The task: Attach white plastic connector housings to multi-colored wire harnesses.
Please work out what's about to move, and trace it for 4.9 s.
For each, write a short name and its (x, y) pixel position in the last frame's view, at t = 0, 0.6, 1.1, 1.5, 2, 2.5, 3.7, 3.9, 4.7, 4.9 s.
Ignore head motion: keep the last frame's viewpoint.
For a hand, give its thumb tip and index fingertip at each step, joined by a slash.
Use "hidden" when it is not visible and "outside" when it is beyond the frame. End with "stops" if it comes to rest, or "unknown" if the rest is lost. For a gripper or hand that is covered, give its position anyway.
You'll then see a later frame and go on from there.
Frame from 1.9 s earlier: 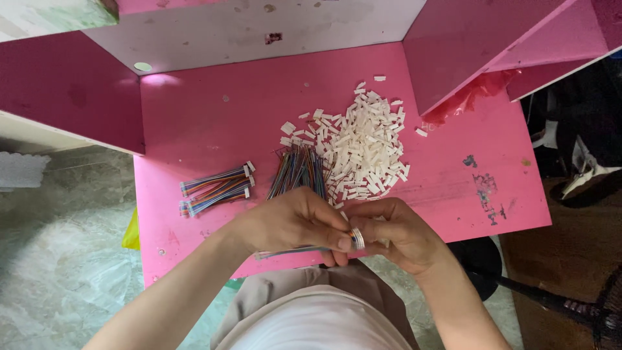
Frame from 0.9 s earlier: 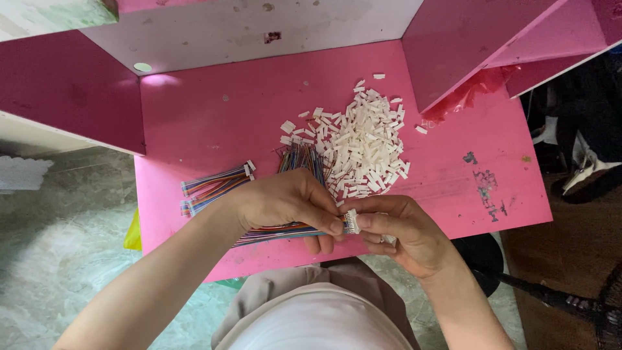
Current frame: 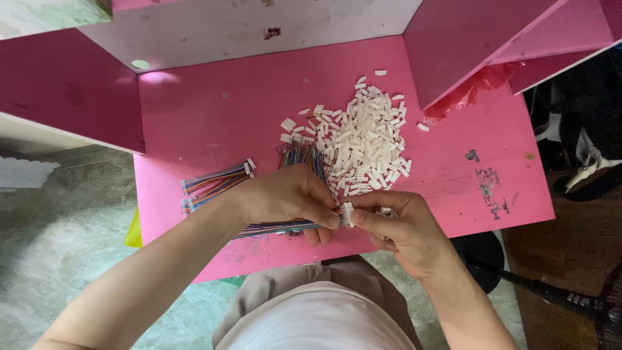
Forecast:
multi-colored wire harness: (287, 227) (284, 232) (306, 220) (322, 201) (285, 193) (284, 200) (211, 166) stops
multi-colored wire harness: hidden hidden hidden hidden hidden hidden hidden (305, 188) (322, 184) (336, 177)
white plastic connector housing: (348, 214) (339, 219) (343, 209) (344, 199) (344, 197) (335, 201) (243, 153) stops
handful of white connector housings: (385, 212) (371, 222) (374, 210) (375, 203) (375, 227) (367, 226) (332, 228) (335, 227) (365, 239) (381, 241)
left hand: (334, 227)/(341, 224) (334, 229)/(336, 229) (330, 216)/(331, 228) (329, 211)/(322, 225) (330, 212)/(328, 198) (323, 215)/(313, 215) (287, 202)/(276, 205) (290, 202)/(276, 205) (330, 209)/(337, 218) (309, 185)/(342, 202)
right hand: (358, 220)/(352, 206) (337, 221)/(337, 212) (345, 216)/(342, 207) (346, 204)/(345, 195) (349, 202)/(345, 194) (339, 204)/(337, 199) (313, 207)/(308, 213) (314, 202)/(311, 212) (348, 219)/(352, 226) (367, 222)/(362, 230)

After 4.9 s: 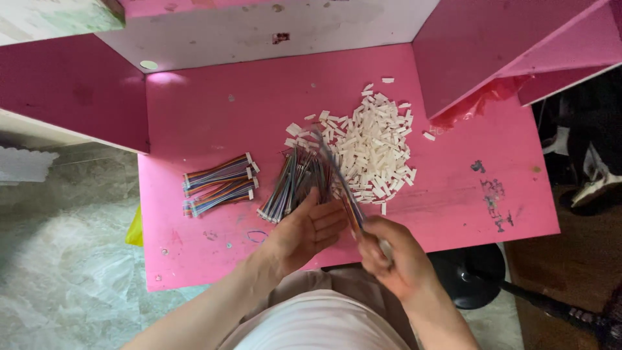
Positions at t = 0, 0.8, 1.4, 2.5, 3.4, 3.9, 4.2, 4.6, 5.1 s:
multi-colored wire harness: (341, 185) (329, 176) (331, 203) (330, 248) (322, 241) (322, 247) (325, 243) (327, 256) (301, 234)
handful of white connector housings: (385, 250) (380, 254) (376, 257) (390, 229) (386, 233) (384, 236) (384, 235) (378, 231) (371, 226)
left hand: (313, 192)/(346, 210) (342, 211)/(352, 208) (317, 161)/(331, 156) (365, 219)/(361, 231) (353, 213)/(352, 221) (352, 219)/(356, 225) (350, 217)/(353, 224) (365, 219)/(360, 235) (328, 208)/(331, 209)
right hand: (371, 230)/(366, 239) (355, 229)/(355, 236) (348, 255)/(343, 259) (369, 192)/(373, 212) (366, 194)/(376, 222) (374, 199)/(368, 214) (374, 199)/(374, 216) (356, 194)/(359, 220) (364, 213)/(354, 191)

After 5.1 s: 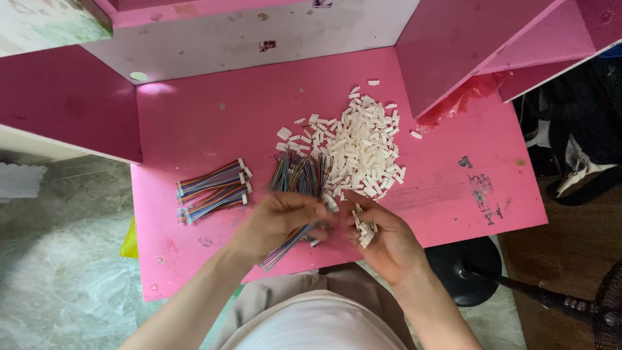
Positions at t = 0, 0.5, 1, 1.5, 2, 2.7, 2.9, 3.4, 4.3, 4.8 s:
multi-colored wire harness: (294, 238) (300, 253) (300, 247) (297, 248) (298, 247) (291, 253) (290, 250) (290, 249) (291, 248) (298, 240)
white plastic connector housing: hidden hidden (343, 221) (349, 226) (345, 212) (349, 230) (348, 232) (350, 232) (344, 233) (342, 228)
handful of white connector housings: (364, 227) (364, 232) (363, 244) (368, 245) (373, 249) (382, 253) (383, 254) (387, 253) (375, 233) (372, 229)
left hand: (320, 211)/(324, 212) (328, 234)/(335, 235) (330, 230)/(338, 238) (332, 234)/(340, 240) (332, 224)/(341, 228) (331, 242)/(337, 250) (331, 244)/(336, 252) (333, 243)/(336, 250) (332, 242)/(329, 253) (330, 234)/(324, 250)
right hand: (357, 215)/(347, 194) (351, 204)/(343, 203) (349, 229)/(337, 213) (351, 232)/(335, 214) (353, 233)/(343, 216) (359, 235)/(344, 226) (361, 235)/(352, 230) (363, 236)/(352, 226) (349, 239)/(346, 233) (346, 236)/(342, 227)

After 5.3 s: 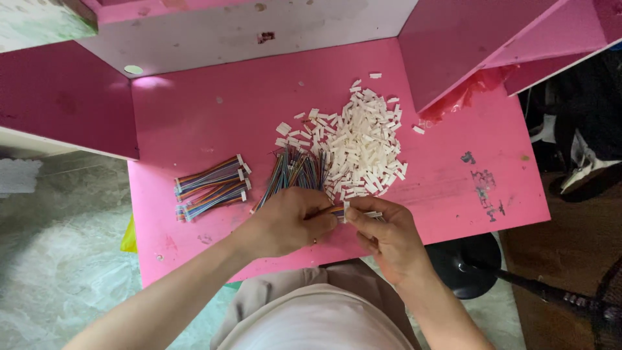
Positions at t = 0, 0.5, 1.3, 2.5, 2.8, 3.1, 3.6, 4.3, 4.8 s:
multi-colored wire harness: (316, 214) (303, 219) (291, 204) (199, 184) stops
multi-colored wire harness: hidden hidden hidden hidden hidden (298, 192) (313, 182) (315, 196) (314, 242)
white plastic connector housing: (346, 211) (341, 212) (346, 207) (225, 164) stops
handful of white connector housings: (374, 217) (374, 240) (378, 239) (393, 227) (374, 234) (323, 239) (360, 248) (368, 250) (378, 225)
left hand: (330, 224)/(320, 234) (325, 229)/(322, 221) (332, 213)/(328, 218) (251, 202)/(245, 187) (260, 225)/(258, 219) (285, 221)/(284, 219) (328, 225)/(340, 226) (299, 162)/(314, 159) (344, 216)/(337, 227)
right hand: (346, 217)/(345, 208) (345, 214)/(342, 206) (349, 211)/(346, 204) (386, 192)/(372, 204) (359, 203)/(350, 215) (307, 208)/(305, 230) (342, 226)/(332, 234) (336, 248)/(326, 259) (354, 186)/(353, 201)

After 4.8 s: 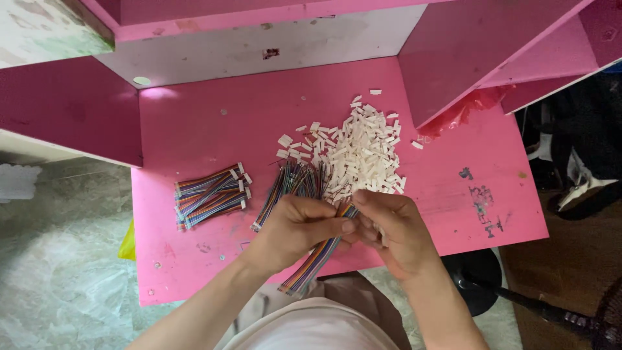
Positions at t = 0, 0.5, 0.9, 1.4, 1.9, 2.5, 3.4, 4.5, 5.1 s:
multi-colored wire harness: (320, 251) (317, 252) (317, 256) (315, 259) (315, 254) (305, 261) (300, 241) (303, 262) (298, 262)
white plastic connector housing: hidden hidden hidden hidden hidden hidden (363, 216) (354, 238) (358, 244)
handful of white connector housings: (382, 236) (390, 238) (379, 240) (375, 239) (374, 240) (370, 238) (363, 235) (387, 256) (392, 261)
left hand: (349, 226)/(342, 238) (349, 224)/(347, 233) (347, 227)/(342, 235) (348, 229)/(344, 238) (345, 224)/(339, 236) (346, 233)/(343, 238) (329, 214)/(339, 217) (342, 252)/(350, 255) (340, 255)/(342, 260)
right hand: (359, 197)/(358, 212) (369, 207)/(356, 204) (356, 198)/(357, 219) (360, 194)/(368, 231) (358, 195)/(366, 230) (347, 194)/(347, 226) (375, 211)/(346, 198) (367, 243)/(353, 231) (370, 245)/(354, 232)

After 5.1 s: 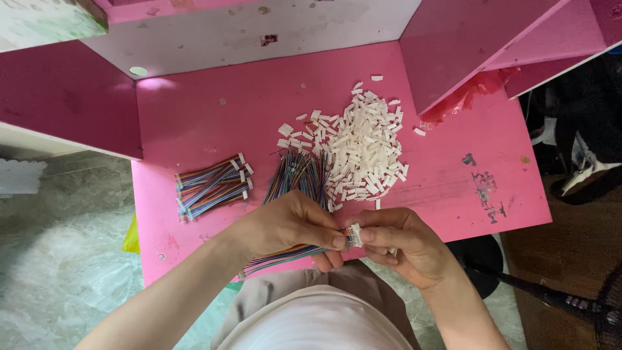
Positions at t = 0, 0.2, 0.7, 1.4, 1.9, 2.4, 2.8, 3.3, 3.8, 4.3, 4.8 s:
multi-colored wire harness: (295, 253) (294, 252) (292, 251) (291, 249) (293, 246) (305, 239) (319, 216) (313, 224) (297, 227) (216, 182) (216, 182)
white plastic connector housing: (357, 234) (355, 233) (356, 238) (354, 233) (347, 232) (349, 227) (352, 214) (345, 221) (330, 224) (246, 156) (246, 156)
handful of white connector housings: (392, 251) (393, 253) (393, 254) (392, 246) (384, 230) (385, 226) (387, 218) (378, 223) (361, 226) (375, 229) hidden
left hand: (339, 246)/(341, 250) (339, 244)/(341, 249) (339, 248)/(340, 255) (337, 241)/(341, 247) (340, 241)/(336, 252) (335, 233)/(332, 249) (334, 225)/(324, 238) (332, 229)/(331, 245) (315, 222)/(315, 230) (264, 226)/(257, 211) (286, 225)/(290, 220)
right hand: (369, 236)/(353, 223) (367, 234)/(353, 223) (369, 239)/(355, 226) (366, 235)/(356, 223) (352, 240)/(348, 234) (354, 233)/(349, 224) (352, 219)/(351, 209) (345, 225)/(342, 217) (330, 226)/(329, 219) (361, 198)/(358, 205) (295, 202)/(297, 218)

